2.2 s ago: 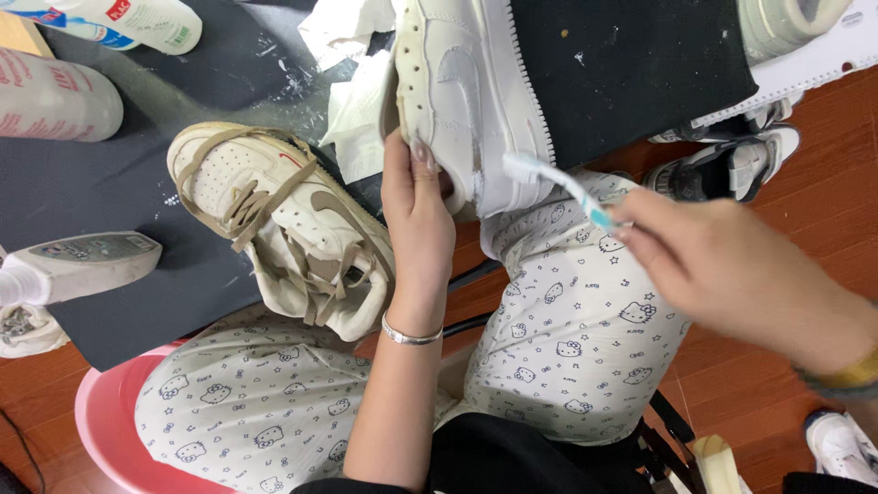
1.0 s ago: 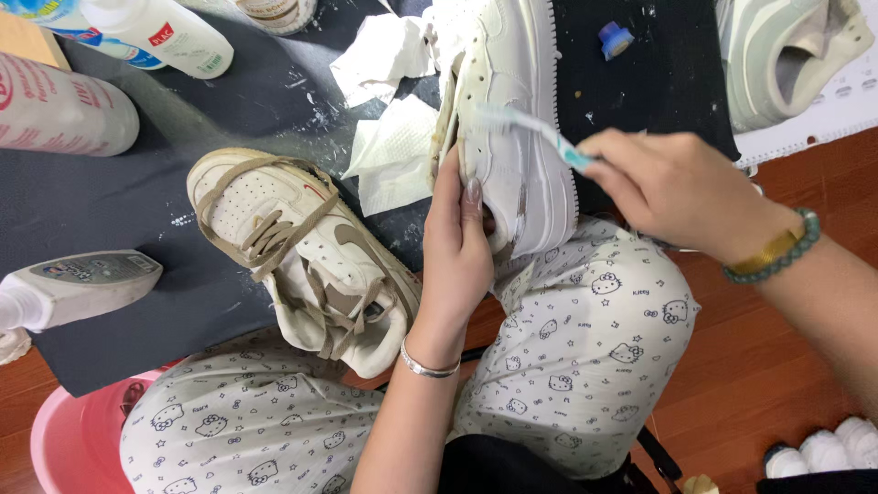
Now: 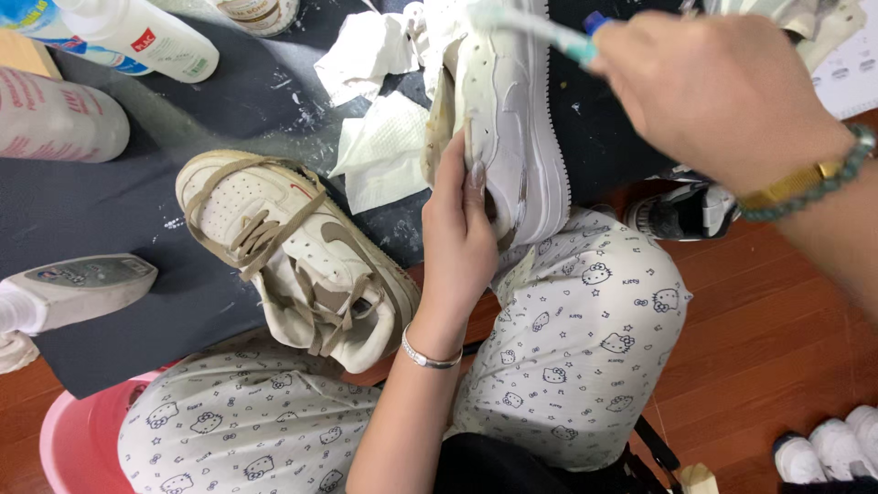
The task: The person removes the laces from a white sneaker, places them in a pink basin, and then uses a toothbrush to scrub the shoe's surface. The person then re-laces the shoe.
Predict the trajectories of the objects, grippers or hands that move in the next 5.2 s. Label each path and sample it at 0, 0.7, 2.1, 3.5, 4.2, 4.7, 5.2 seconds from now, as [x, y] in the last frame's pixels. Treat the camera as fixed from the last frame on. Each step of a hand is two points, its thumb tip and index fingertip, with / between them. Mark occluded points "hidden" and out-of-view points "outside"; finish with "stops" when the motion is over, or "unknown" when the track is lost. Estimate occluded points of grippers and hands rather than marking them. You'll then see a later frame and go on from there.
white and teal toothbrush: [571, 44] [573, 162] [564, 125] [592, 176] [836, 123] [662, 174] [497, 204]
white sneaker without laces: [501, 117] [499, 122] [492, 129] [495, 116] [557, 90] stops
cream sneaker with brown swoosh: [302, 258] [302, 258] [302, 258] [302, 258] [302, 258] [275, 247] [207, 322]
left hand: [470, 177]/[462, 125] [409, 157]/[462, 130] [405, 164]/[448, 135] [398, 153]/[452, 125] [598, 345]/[612, 287] [418, 316]/[376, 286] [345, 313]/[335, 311]
right hand: [589, 88]/[617, 83] [593, 181]/[590, 165] [575, 135]/[584, 121] [605, 175]/[600, 175] [835, 134]/[791, 158] [662, 226]/[608, 249] [507, 246]/[486, 238]

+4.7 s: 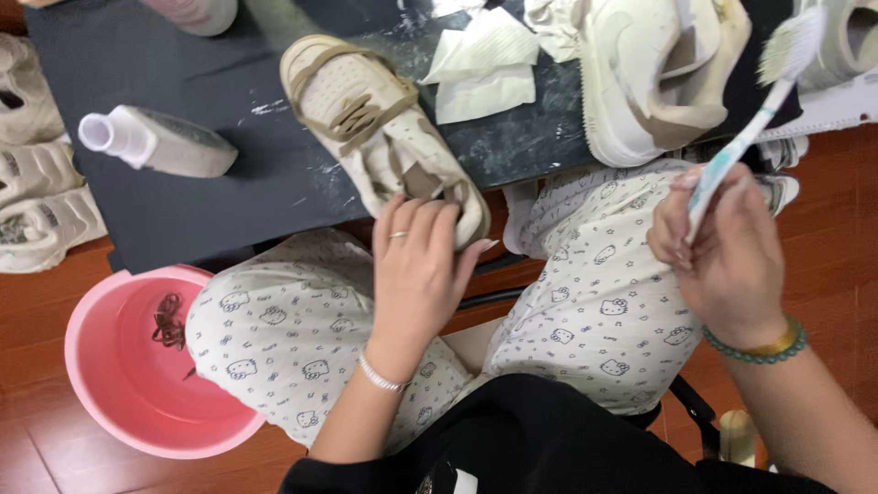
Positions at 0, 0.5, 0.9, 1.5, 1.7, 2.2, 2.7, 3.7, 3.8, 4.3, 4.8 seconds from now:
white and teal toothbrush: [752, 130] [584, 146] [511, 30] [487, 58] stops
white sneaker without laces: [656, 62] [656, 62] [656, 62] [656, 62] [656, 62] [656, 62] [656, 62] [684, 61] [685, 46] outside outside
cream sneaker with brown swoosh: [384, 137] [351, 155] [351, 155] [351, 155] [351, 155] [344, 182] [358, 189] [357, 192] [357, 192] [350, 187] [392, 126]
brown shoelace: [357, 117] [357, 117] [357, 117] [369, 128] [361, 127] [317, 175] [281, 134] [272, 144] [273, 144] [298, 134] [346, 55]
left hand: [481, 244]/[453, 204] [427, 215]/[425, 207] [230, 152]/[233, 110] [354, 145]/[355, 110] [324, 139]/[339, 92] [309, 167]/[305, 96] [205, 83]/[125, 27] [201, 107]/[150, 61] [202, 108]/[151, 62] [141, 84]/[153, 110] [126, 86]/[163, 85]
right hand: [739, 182]/[681, 201] [580, 193]/[559, 184] [536, 100]/[531, 26] [403, 149]/[404, 120] [401, 123]/[406, 113] [404, 343]/[342, 319] [524, 251]/[529, 253] [735, 134]/[780, 147] [748, 113]/[799, 129] [604, 173]/[617, 145] [408, 63]/[421, 75]

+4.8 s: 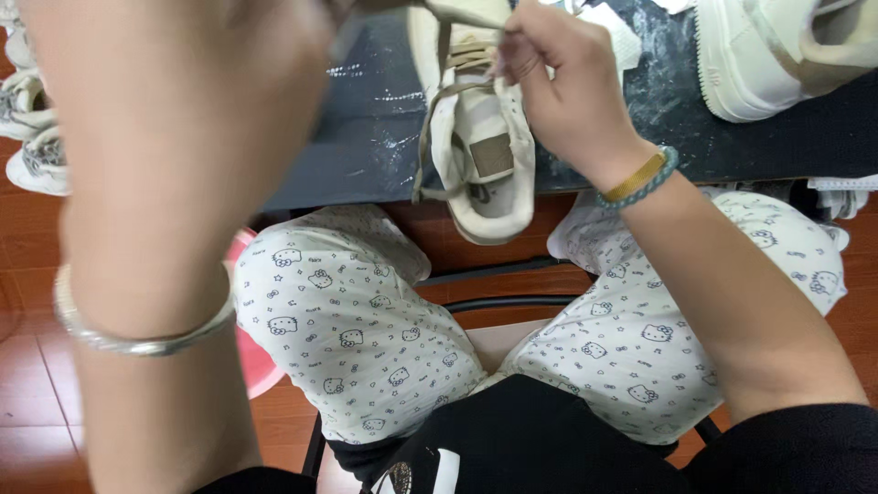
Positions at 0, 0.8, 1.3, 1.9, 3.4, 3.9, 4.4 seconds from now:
cream sneaker with brown swoosh: [473, 117] [473, 117] [502, 94] [506, 87] [501, 109] [510, 108] [503, 103]
brown shoelace: [460, 21] [497, 46] [505, 40] [519, 29] [506, 44] [539, 22] [537, 37]
left hand: [246, 2]/[286, 9] outside/[475, 10] unknown
right hand: [503, 44]/[508, 60] [569, 74]/outside [501, 92]/[497, 40] [525, 316]/[475, 321] [518, 60]/[525, 31] [560, 8]/outside unknown

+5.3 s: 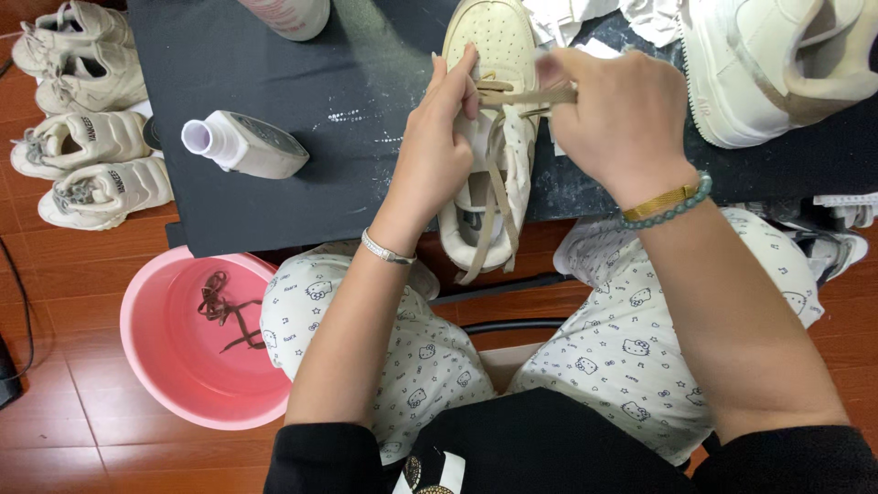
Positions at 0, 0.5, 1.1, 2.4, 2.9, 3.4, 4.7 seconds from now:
cream sneaker with brown swoosh: [491, 137] [487, 139] [474, 140] stops
brown shoelace: [519, 97] [520, 87] [508, 82] [507, 111] [466, 99] [466, 92] [460, 72]
left hand: [449, 130]/[478, 42] [452, 123]/[468, 43] [436, 140]/[463, 85] [433, 128]/[453, 73] [442, 174]/[464, 162] [486, 398]/[562, 305] [446, 78]/[431, 80]
right hand: [559, 69]/[556, 38] [572, 55]/[558, 26] [553, 49]/[554, 6] [575, 102]/[570, 59] [659, 153]/[645, 86] [482, 97]/[490, 81] [531, 59]/[544, 64]

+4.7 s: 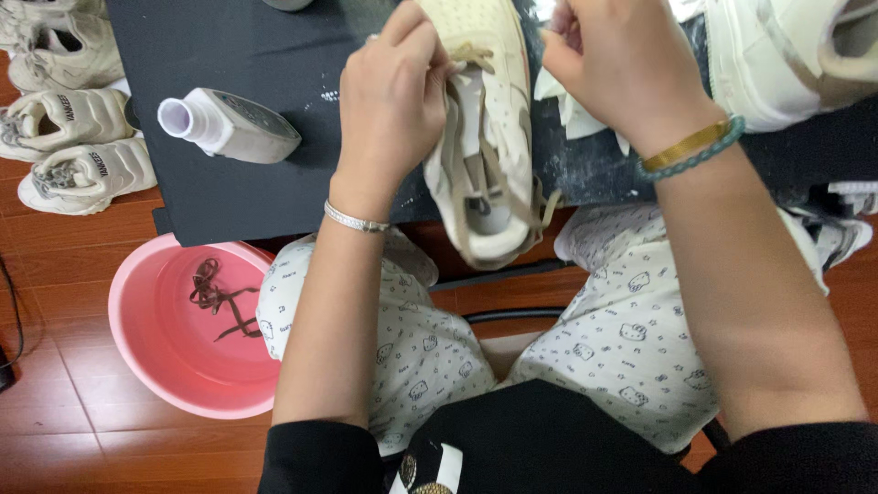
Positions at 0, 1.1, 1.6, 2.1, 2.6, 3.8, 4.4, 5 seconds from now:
left hand: [452, 66]/[436, 66] [444, 69]/[435, 52] [445, 51]/[429, 53] [450, 64]/[436, 58] [421, 37]/[409, 32] [383, 84]/[367, 77] [387, 49]/[353, 31] [320, 50]/outside
right hand: [539, 47]/[553, 53] [485, 68]/[505, 42] [496, 38]/[507, 38] [501, 49]/[505, 38] outside/[533, 7] [546, 20]/[556, 47] [536, 14]/[550, 2] outside/[560, 32]

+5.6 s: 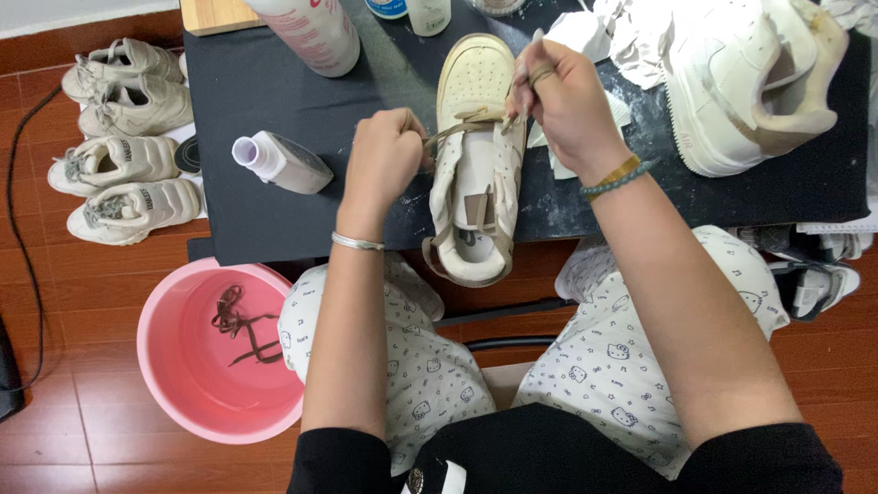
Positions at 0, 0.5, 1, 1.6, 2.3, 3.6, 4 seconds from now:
cream sneaker with brown swoosh: [477, 161] [477, 161] [477, 161] [477, 161] [477, 122] [466, 125] [459, 128]
brown shoelace: [469, 122] [458, 100] [467, 76] [461, 78] [479, 62] stops
left hand: [405, 139]/[416, 122] [397, 130]/[425, 75] [373, 125]/[393, 81] [364, 118]/[387, 80] [347, 110]/[347, 79] [447, 73]/[443, 69] [414, 63]/[410, 71]
right hand: [531, 49]/[521, 83] [535, 41]/[522, 75] [563, 35]/[535, 71] [541, 58]/[545, 54] [579, 23]/[566, 35] [501, 96]/[511, 76] [599, 66]/[589, 60]

